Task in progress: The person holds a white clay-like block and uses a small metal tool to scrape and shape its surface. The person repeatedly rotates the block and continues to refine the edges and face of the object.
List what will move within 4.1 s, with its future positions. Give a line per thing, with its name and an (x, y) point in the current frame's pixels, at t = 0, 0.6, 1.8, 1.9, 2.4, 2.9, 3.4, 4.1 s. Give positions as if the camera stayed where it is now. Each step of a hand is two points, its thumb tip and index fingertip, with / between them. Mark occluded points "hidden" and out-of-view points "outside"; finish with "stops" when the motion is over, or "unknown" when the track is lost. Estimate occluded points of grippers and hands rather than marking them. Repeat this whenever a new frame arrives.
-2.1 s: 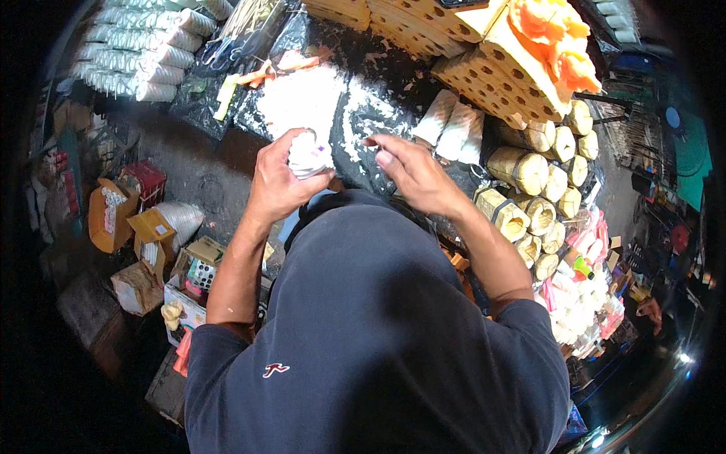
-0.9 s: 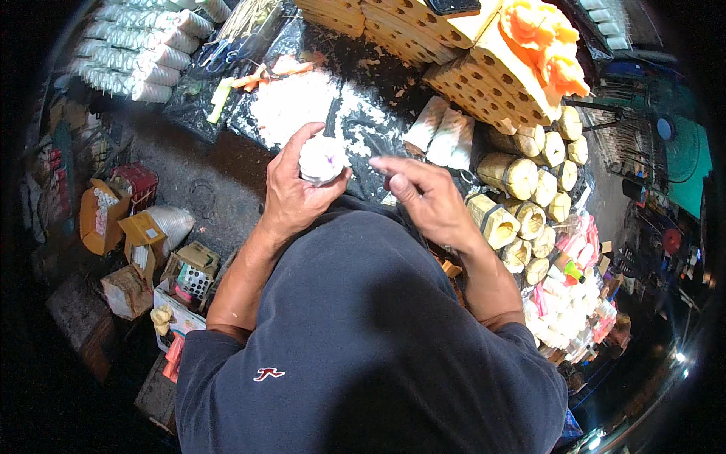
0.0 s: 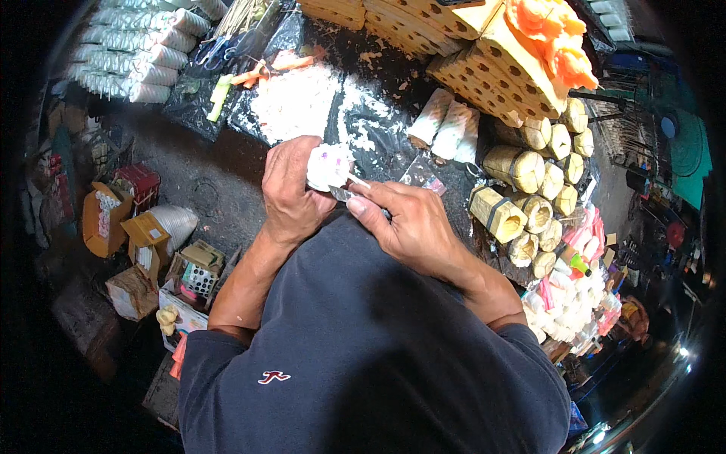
white ridged cylindrical block: (329, 167) (333, 171) (327, 191) (327, 192) (324, 199) (321, 204) (320, 208) (321, 212)
small metal knife: (343, 195) (346, 198) (347, 212) (347, 213) (342, 218) (339, 225) stops
left hand: (341, 173)/(319, 136) (346, 175)/(328, 144) (342, 201)/(332, 169) (341, 202)/(332, 170) (339, 217)/(334, 181) (331, 226)/(336, 192) (321, 234)/(337, 205) (310, 239)/(337, 216)
right hand: (354, 208)/(358, 191) (353, 211)/(355, 188) (354, 227)/(359, 204) (353, 228)/(360, 205) (353, 234)/(357, 208) (353, 237)/(354, 214) (350, 241)/(349, 219) (350, 242)/(352, 222)

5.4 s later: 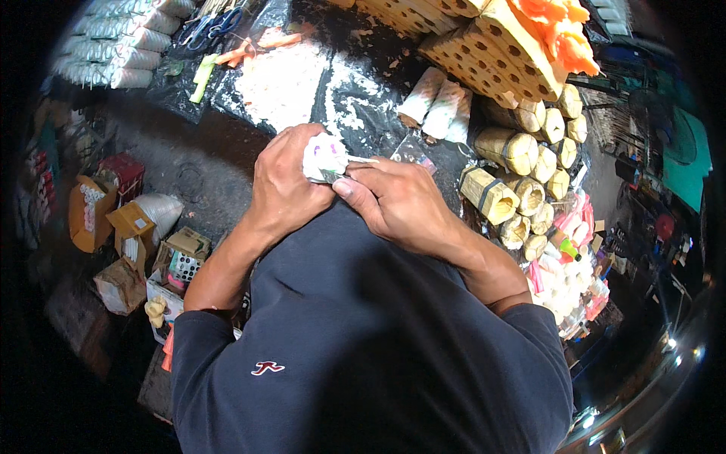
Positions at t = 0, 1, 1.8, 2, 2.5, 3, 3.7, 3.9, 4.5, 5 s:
white ridged cylindrical block: (324, 158) (326, 165) (326, 165) (322, 168) (325, 171) (327, 173) (330, 165) (324, 155) (316, 168) (316, 178)
small metal knife: (332, 177) (334, 176) (336, 184) (331, 186) (334, 187) (334, 184) (341, 171) (355, 153) (328, 183) (328, 191)
left hand: (331, 167)/(322, 133) (338, 175)/(327, 142) (330, 172)/(323, 140) (333, 176)/(322, 144) (336, 179)/(324, 147) (338, 182)/(324, 148) (342, 182)/(330, 145) (338, 177)/(328, 139) (325, 189)/(325, 159) (324, 198)/(326, 167)
right hand: (341, 190)/(344, 178) (343, 188)/(351, 171) (346, 192)/(347, 190) (343, 196)/(347, 189) (343, 199)/(350, 186) (344, 194)/(352, 184) (348, 175)/(354, 184) (358, 160)/(357, 183) (336, 188)/(349, 187) (335, 194)/(348, 191)

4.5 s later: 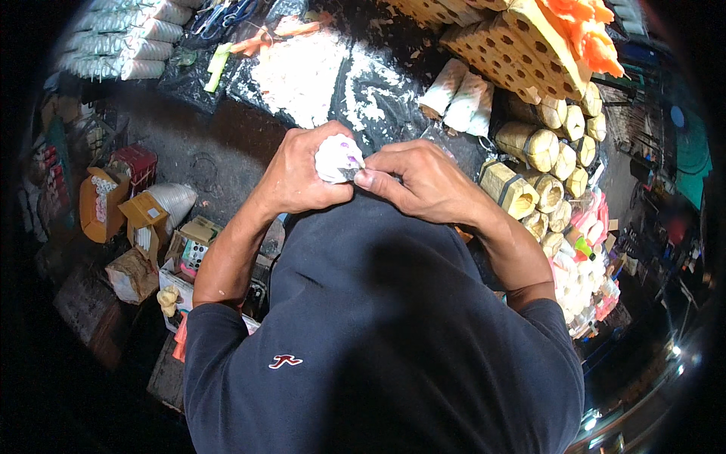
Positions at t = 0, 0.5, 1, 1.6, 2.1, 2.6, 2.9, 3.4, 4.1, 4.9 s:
white ridged cylindrical block: (338, 158) (338, 168) (339, 169) (343, 159) (333, 160) (333, 169) stops
small metal knife: (351, 174) (350, 182) (349, 179) (362, 160) (347, 182) (346, 188) (346, 190) (345, 189) (353, 188) (354, 181)
left hand: (347, 180)/(348, 149) (346, 189)/(348, 158) (347, 191)/(350, 160) (357, 181)/(352, 146) (338, 189)/(343, 158) (335, 198)/(349, 169) (335, 200)/(350, 173) (334, 202)/(350, 176) (337, 200)/(354, 172) (338, 198)/(350, 172)
right hand: (360, 179)/(372, 179) (358, 185)/(370, 182) (357, 184)/(368, 177) (364, 165)/(365, 180) (355, 186)/(368, 181) (355, 195)/(371, 186) (355, 196)/(371, 183) (352, 196)/(366, 178) (361, 197)/(379, 181) (357, 190)/(374, 175)

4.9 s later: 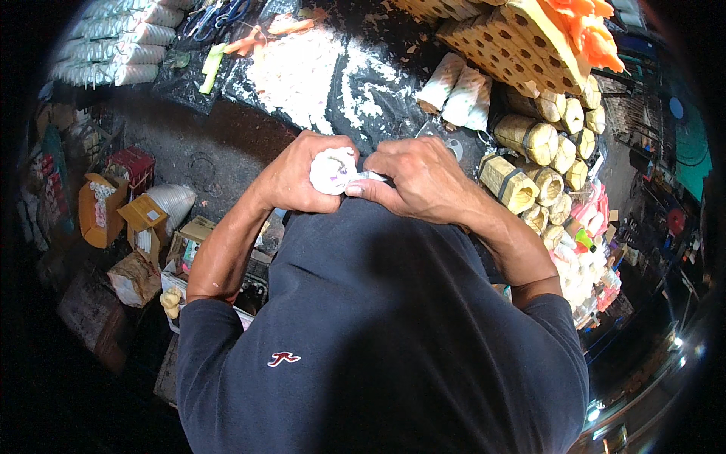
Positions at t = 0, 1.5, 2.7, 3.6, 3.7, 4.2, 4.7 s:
white ridged cylindrical block: (334, 170) (334, 162) (336, 158) (338, 130) (340, 130) (343, 126) (318, 128)
small metal knife: (354, 180) (361, 169) (346, 167) (355, 117) (356, 117) (367, 121) hidden
left hand: (338, 198)/(349, 171) (358, 170)/(336, 137) (353, 167)/(333, 133) (358, 127)/(322, 90) (358, 129)/(324, 91) (356, 128)/(333, 89) (334, 109)/(336, 96)
right hand: (357, 190)/(373, 174) (351, 179)/(373, 171) (351, 173)/(372, 171) (366, 123)/(369, 130) (365, 126)/(374, 133) (372, 124)/(378, 134) (391, 104)/(396, 108)

